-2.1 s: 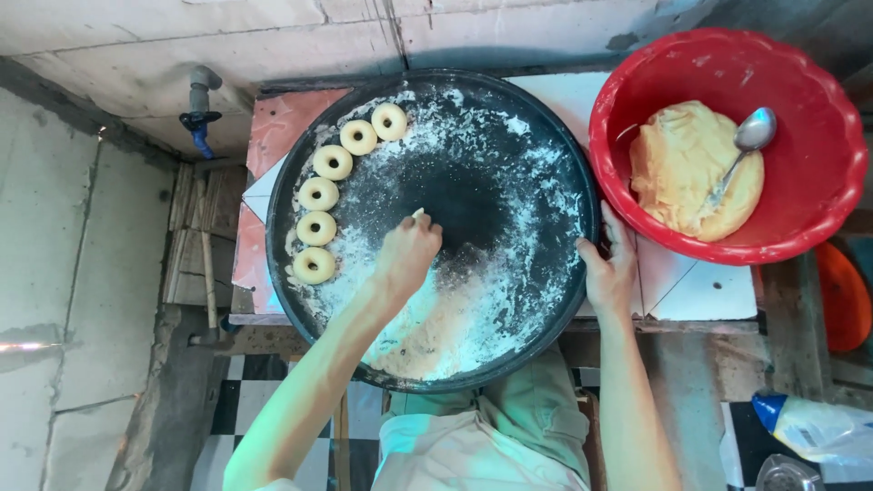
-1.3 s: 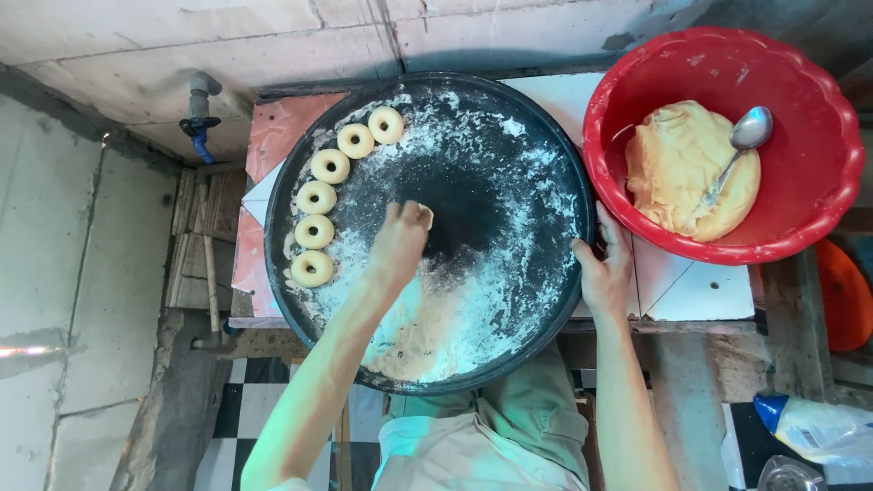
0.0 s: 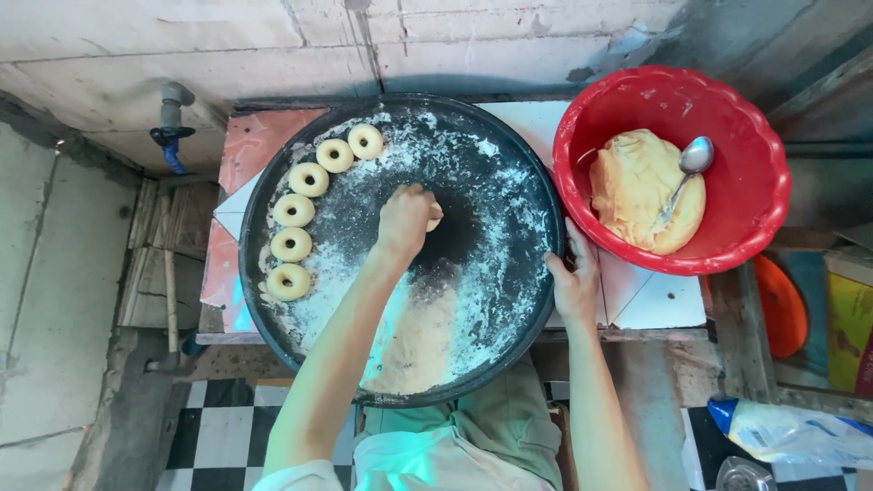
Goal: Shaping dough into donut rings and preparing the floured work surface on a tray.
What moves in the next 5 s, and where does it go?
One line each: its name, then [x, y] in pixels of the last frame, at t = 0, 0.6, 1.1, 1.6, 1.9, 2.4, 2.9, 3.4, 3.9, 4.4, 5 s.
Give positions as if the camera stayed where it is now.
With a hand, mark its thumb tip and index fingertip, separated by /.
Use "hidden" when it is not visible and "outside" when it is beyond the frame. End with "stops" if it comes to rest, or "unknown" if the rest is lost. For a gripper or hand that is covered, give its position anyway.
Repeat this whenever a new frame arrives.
small piece of dough: [431, 218] [431, 228] [434, 223] [442, 216] [437, 221] [442, 215] [445, 222] [450, 216] [428, 208] [421, 232] [428, 227]
left hand: [438, 217]/[426, 206] [438, 232]/[415, 181] [429, 237]/[428, 226] [444, 216]/[434, 193] [430, 238]/[434, 225] [446, 212]/[431, 190] [445, 242]/[445, 242] [452, 218]/[442, 205] [426, 219]/[426, 207] [433, 246]/[415, 199] [420, 249]/[423, 235]

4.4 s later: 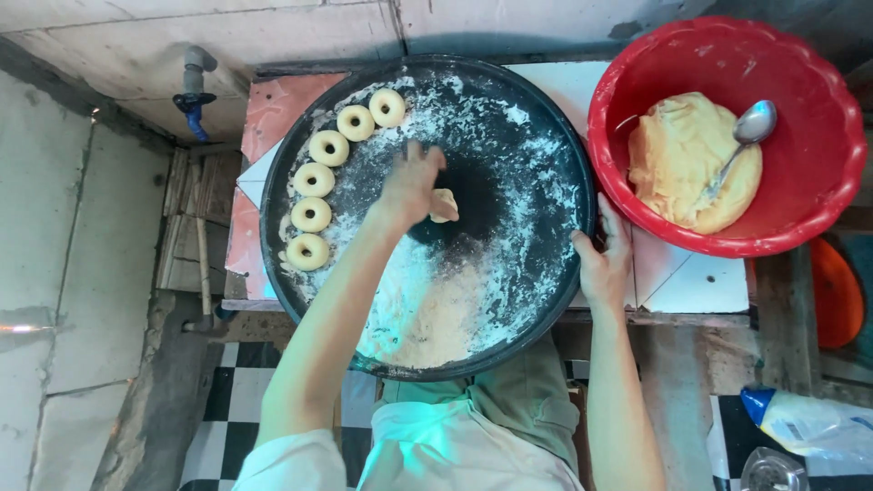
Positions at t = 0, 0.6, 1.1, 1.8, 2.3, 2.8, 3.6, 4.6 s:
small piece of dough: [443, 206] [451, 200] [458, 195] [442, 197] [452, 194] [468, 203] [462, 198] [452, 182]
left hand: [455, 220]/[438, 171] [442, 223]/[445, 208] [463, 189]/[461, 175] [416, 190]/[420, 192] [235, 236]/[307, 169] [299, 246]/[232, 225] [309, 243]/[247, 226] [313, 244]/[255, 225]
right hand: [573, 233]/[600, 191] [572, 233]/[599, 192] [578, 234]/[607, 194] [492, 231]/[480, 224] [458, 196]/[434, 174] [471, 194]/[466, 180] [453, 194]/[455, 183] [458, 178]/[454, 180]

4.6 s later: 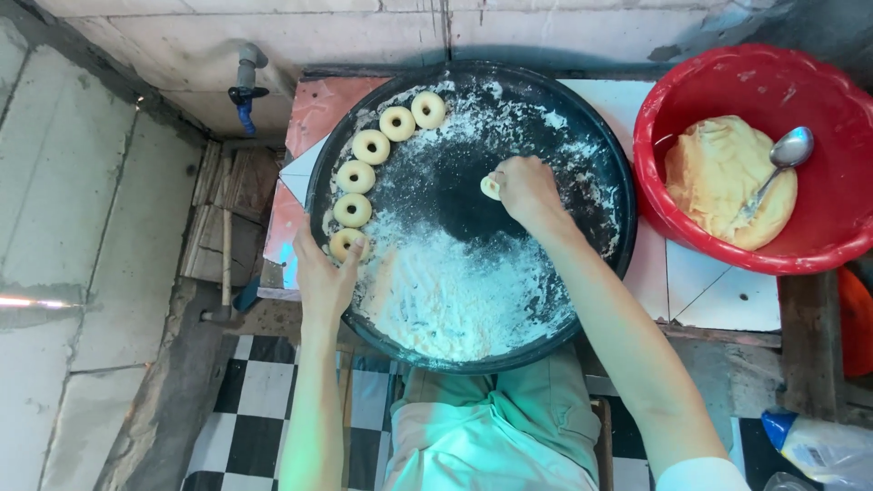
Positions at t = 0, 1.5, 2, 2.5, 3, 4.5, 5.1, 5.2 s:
small piece of dough: [492, 187] [549, 170] [492, 224] [513, 249] [477, 260] [485, 193] [491, 216] [493, 215]
left hand: [361, 236]/[305, 214] [360, 233]/[308, 210] [484, 189]/[473, 158] [501, 209]/[518, 168] [414, 186]/[422, 159] [449, 219]/[460, 203] [451, 231]/[469, 213] [449, 231]/[467, 215]
right hand: [499, 183]/[494, 185] [583, 134]/[537, 139] [481, 231]/[483, 176] [555, 186]/[568, 129] [464, 280]/[485, 223] [491, 208]/[492, 191] [501, 235]/[496, 224] [491, 224]/[502, 194]

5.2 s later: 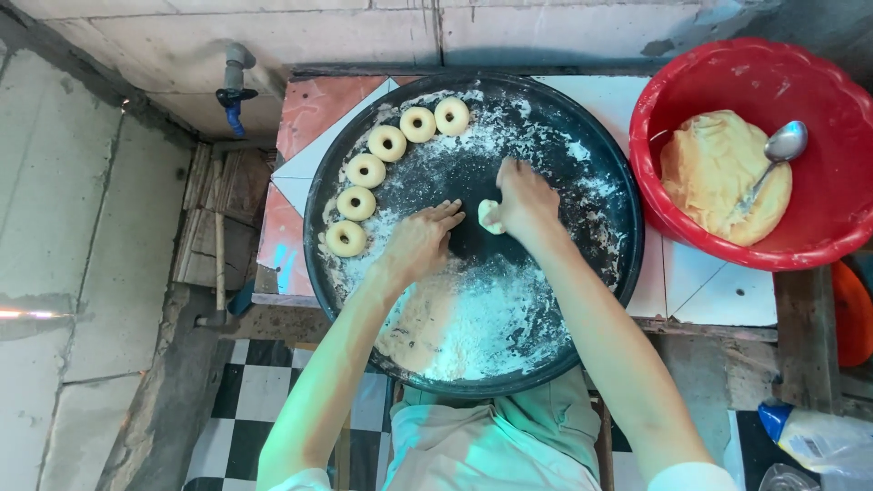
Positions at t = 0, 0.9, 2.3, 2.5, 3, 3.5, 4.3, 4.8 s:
small piece of dough: [491, 215] [489, 214] [483, 206] [489, 217] [491, 202] [498, 205] [487, 192] [488, 191]
left hand: [447, 233]/[465, 216] [446, 236]/[466, 217] [450, 237]/[467, 215] [450, 238]/[468, 215] [452, 237]/[468, 214] [475, 229]/[469, 209] [494, 185]/[472, 157] [486, 208]/[492, 186]
right hand: [489, 224]/[499, 194] [491, 222]/[506, 168] [483, 211]/[481, 209] [499, 241]/[495, 234] [494, 193]/[494, 189] [578, 241]/[587, 237] [633, 250]/[653, 216] [632, 251]/[650, 218]

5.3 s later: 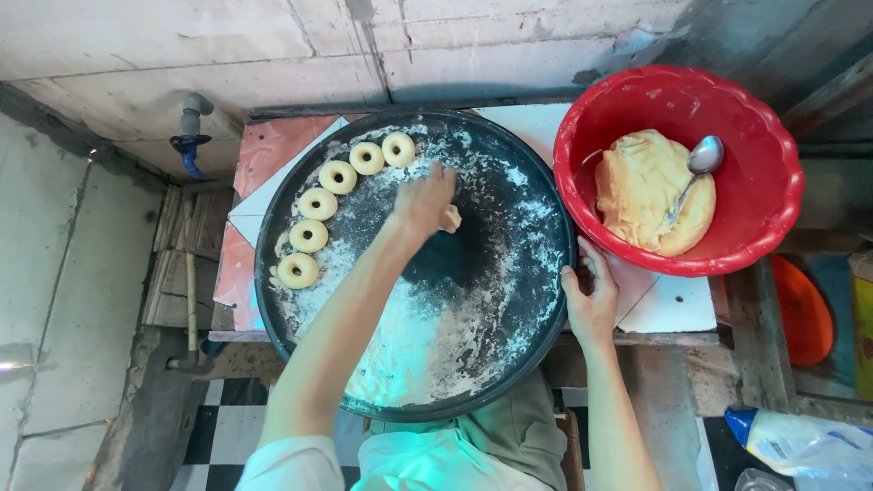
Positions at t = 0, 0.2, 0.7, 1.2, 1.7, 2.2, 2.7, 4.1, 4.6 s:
small piece of dough: [450, 218] [448, 202] [448, 205] [390, 225] [393, 211] [415, 226] [416, 211] [440, 220] [445, 248]
left hand: [452, 233]/[446, 180] [454, 201]/[437, 181] [439, 209]/[449, 199] [395, 234]/[397, 227] [400, 210]/[390, 204] [418, 229]/[414, 209] [411, 226]/[407, 219] [445, 209]/[433, 203] [444, 266]/[440, 254]

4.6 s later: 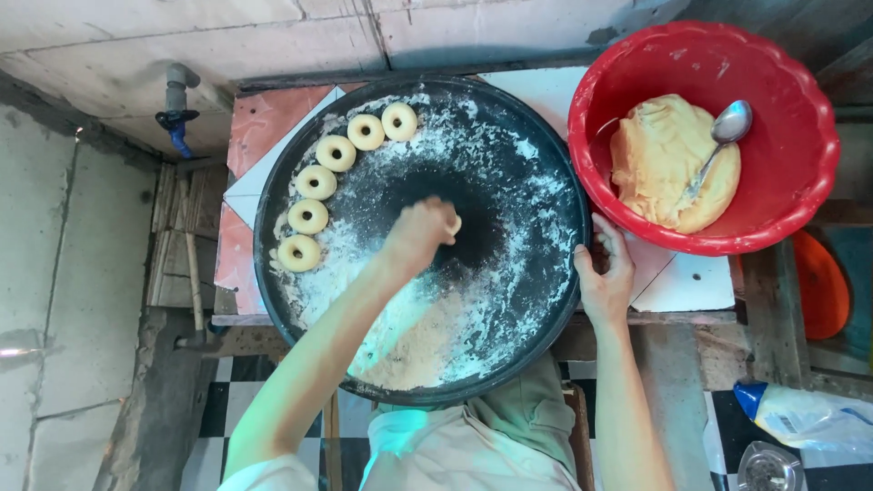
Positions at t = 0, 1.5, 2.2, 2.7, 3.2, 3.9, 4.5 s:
small piece of dough: [452, 225] [450, 199] [458, 208] [461, 208] [463, 199] [472, 193] [439, 185]
left hand: [451, 244]/[447, 231] [438, 209]/[445, 200] [461, 210]/[458, 198] [468, 208]/[446, 176] [445, 215]/[455, 199] [478, 188]/[467, 183] [435, 189]/[438, 181]

